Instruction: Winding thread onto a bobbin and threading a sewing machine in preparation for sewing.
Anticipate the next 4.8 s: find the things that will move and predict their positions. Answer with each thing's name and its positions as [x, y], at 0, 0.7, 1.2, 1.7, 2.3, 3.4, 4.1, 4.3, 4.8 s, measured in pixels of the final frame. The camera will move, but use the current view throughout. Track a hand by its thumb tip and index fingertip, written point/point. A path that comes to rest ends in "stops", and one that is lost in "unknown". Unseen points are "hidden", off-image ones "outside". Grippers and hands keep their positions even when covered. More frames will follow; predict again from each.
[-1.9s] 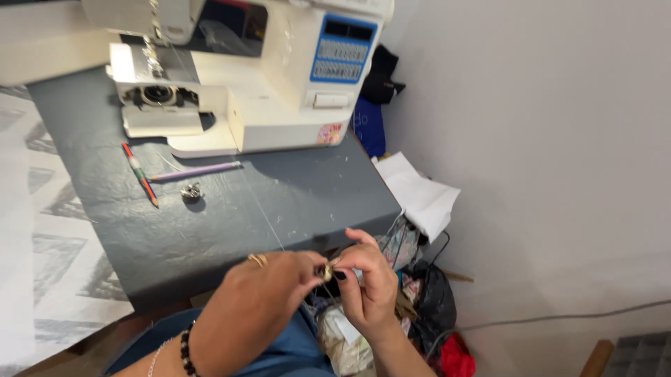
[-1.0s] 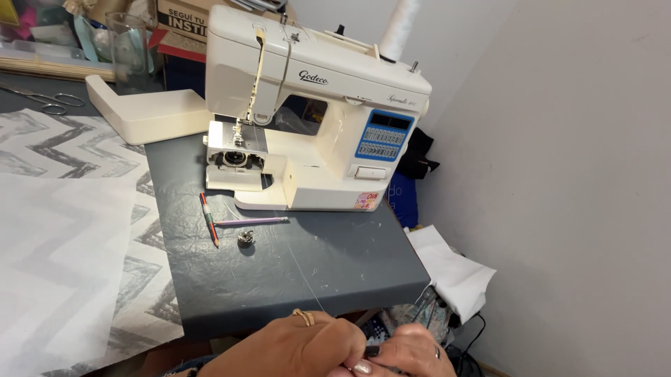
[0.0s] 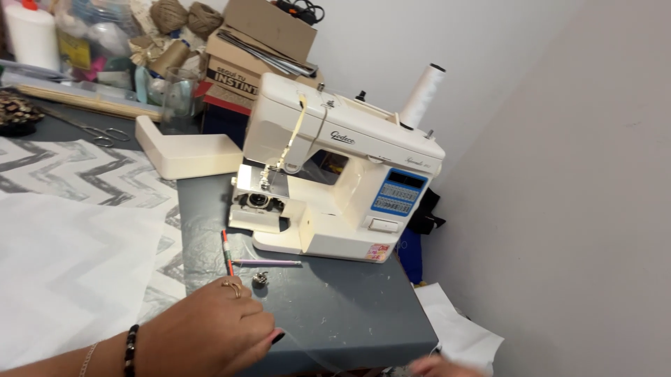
small metal bobbin with yellow thread: hidden [440, 127] [431, 135] stops
strand of white thread: [304, 351] hidden hidden hidden hidden hidden [430, 221] [432, 205] [421, 172]
left hand: [276, 337]/[247, 338] [419, 119]/[408, 129] [387, 122]/[375, 134] [383, 137]/[375, 148] [378, 118]/[383, 135] [382, 212]/[369, 223] [432, 278]/[437, 275] [429, 283]/[429, 264] [411, 246]/[401, 232]
right hand: outside/[443, 368] [439, 133]/[443, 120] [439, 136]/[435, 126] [433, 133]/[431, 131] [438, 124]/[427, 130] [438, 127]/[427, 130] [439, 131]/[431, 135] [445, 130]/[430, 131] [444, 128]/[433, 131]

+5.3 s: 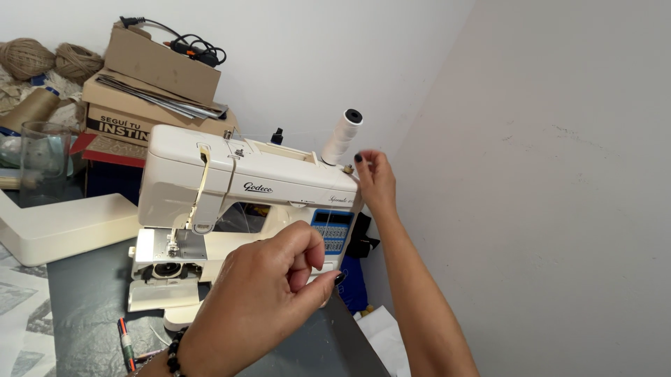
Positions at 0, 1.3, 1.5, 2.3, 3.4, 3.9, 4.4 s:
left hand: [331, 278]/[311, 274] [314, 257]/[303, 246] [313, 255]/[301, 247] [316, 259]/[292, 259] [307, 239]/[288, 236] [271, 194]/[254, 223] [278, 204]/[259, 232]
right hand: [358, 155]/[359, 155] [379, 147]/[357, 164] [378, 146]/[357, 168] [379, 155]/[362, 158] [379, 150]/[361, 167] [348, 174]/[337, 169] [375, 178]/[372, 180]

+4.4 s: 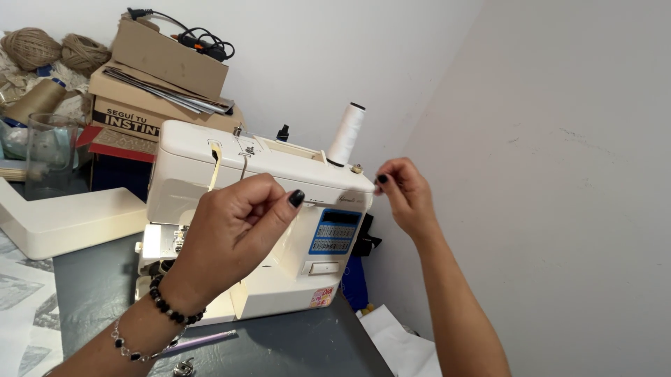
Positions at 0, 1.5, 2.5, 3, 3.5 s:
small metal bobbin with yellow thread: [356, 169] [354, 170] [431, 54] hidden hidden
left hand: [293, 201]/[274, 228] [285, 205]/[296, 188] [273, 191]/[288, 185] [366, 158]/[357, 139] [369, 152]/[377, 154]
right hand: [384, 177]/[381, 179] [353, 164]/[357, 164] [435, 52]/[429, 49] unknown

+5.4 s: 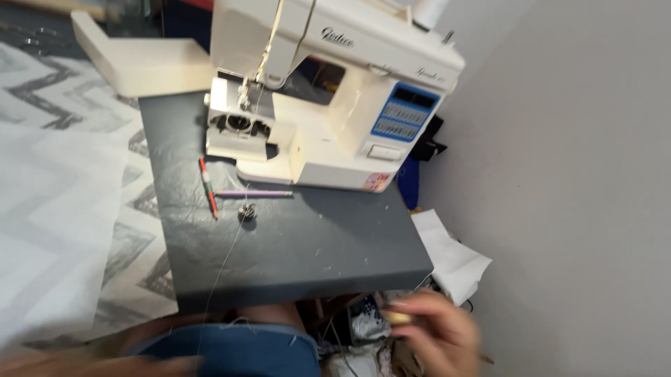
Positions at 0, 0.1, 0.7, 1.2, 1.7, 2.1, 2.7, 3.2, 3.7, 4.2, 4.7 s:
small metal bobbin with yellow thread: [397, 316] [346, 309] [306, 319] [293, 306] [304, 324] stops
left hand: outside/[252, 354] outside/[292, 324] [300, 326]/[310, 307] [290, 318]/[291, 300] [298, 337]/[300, 324] [299, 337]/[305, 315] [301, 335]/[308, 315] [301, 336]/[306, 316] [303, 341]/[306, 321] [301, 340]/[282, 316] [299, 342]/[266, 325]
right hand: [403, 317]/[405, 296] [348, 316]/[353, 296] [321, 317]/[305, 290] [314, 326]/[308, 320] [314, 322]/[312, 319] [314, 316]/[311, 315] [314, 321]/[310, 319] [320, 334]/[316, 328] [309, 348]/[305, 346] [310, 341]/[307, 338] [311, 345]/[312, 341]

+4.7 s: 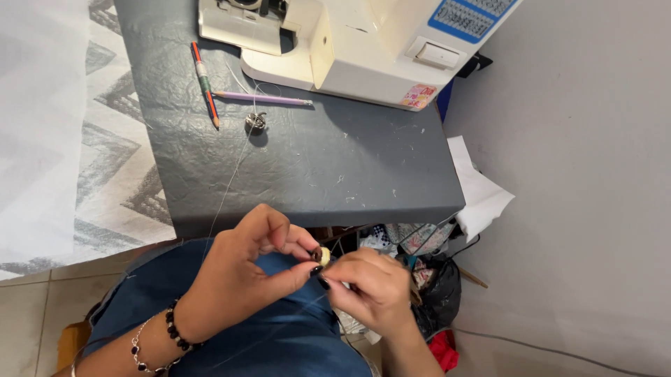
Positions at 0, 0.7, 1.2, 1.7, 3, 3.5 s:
small metal bobbin with yellow thread: [322, 257] [330, 267] [324, 257] [314, 317] hidden hidden
left hand: [315, 270]/[279, 251] [319, 277]/[284, 261] [318, 277]/[282, 265] [300, 289]/[285, 280] [345, 228]/[378, 198] [381, 206]/[400, 192]
right hand: [327, 274]/[328, 270] [335, 258]/[332, 257] [329, 283]/[327, 280] [304, 276]/[297, 272] [328, 306]/[322, 309] [324, 313]/[315, 306]

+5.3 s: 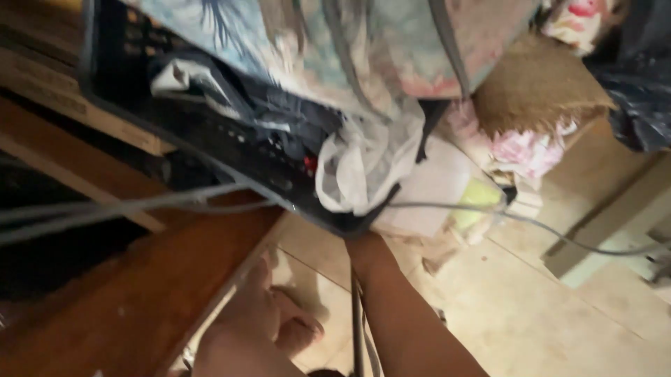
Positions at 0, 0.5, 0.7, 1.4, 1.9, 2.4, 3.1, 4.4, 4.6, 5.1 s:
right hand: [293, 188]/[297, 184] [300, 207]/[299, 209] [304, 221]/[300, 217] unknown

